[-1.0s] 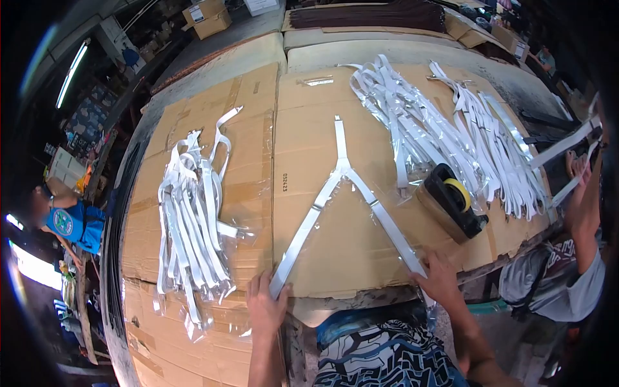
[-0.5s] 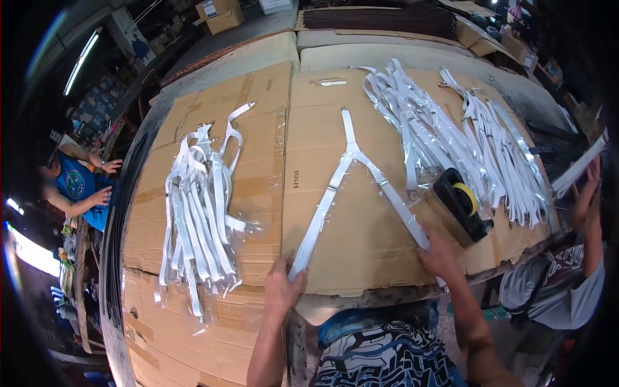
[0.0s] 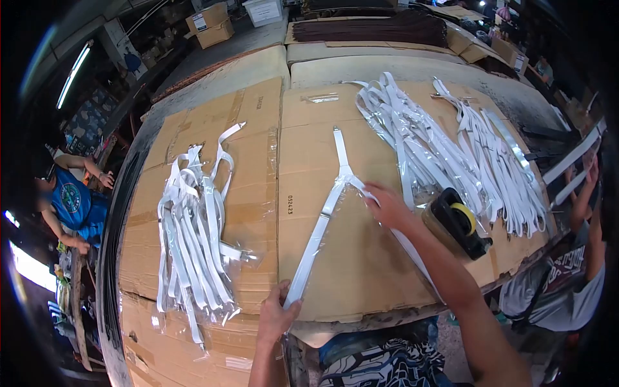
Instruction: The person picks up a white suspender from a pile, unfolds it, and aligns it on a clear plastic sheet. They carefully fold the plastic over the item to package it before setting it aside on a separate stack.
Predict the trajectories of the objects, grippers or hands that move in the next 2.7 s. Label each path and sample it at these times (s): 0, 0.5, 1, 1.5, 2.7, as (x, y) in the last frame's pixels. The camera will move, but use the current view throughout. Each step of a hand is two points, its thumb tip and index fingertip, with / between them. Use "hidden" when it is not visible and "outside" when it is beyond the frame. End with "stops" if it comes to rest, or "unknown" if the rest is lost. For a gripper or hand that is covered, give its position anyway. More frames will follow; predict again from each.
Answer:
white Y-shaped suspender in clear plastic: (344, 178) (341, 178) (337, 188) (327, 198) (312, 221)
left hand: (299, 301)/(286, 282) (302, 288)/(290, 270) (293, 285)/(279, 266) (256, 352)/(228, 341) (272, 329)/(239, 318)
right hand: (368, 201)/(365, 188) (348, 173)/(338, 163) (339, 197)/(333, 186) (326, 224)/(325, 202) (281, 338)/(272, 320)

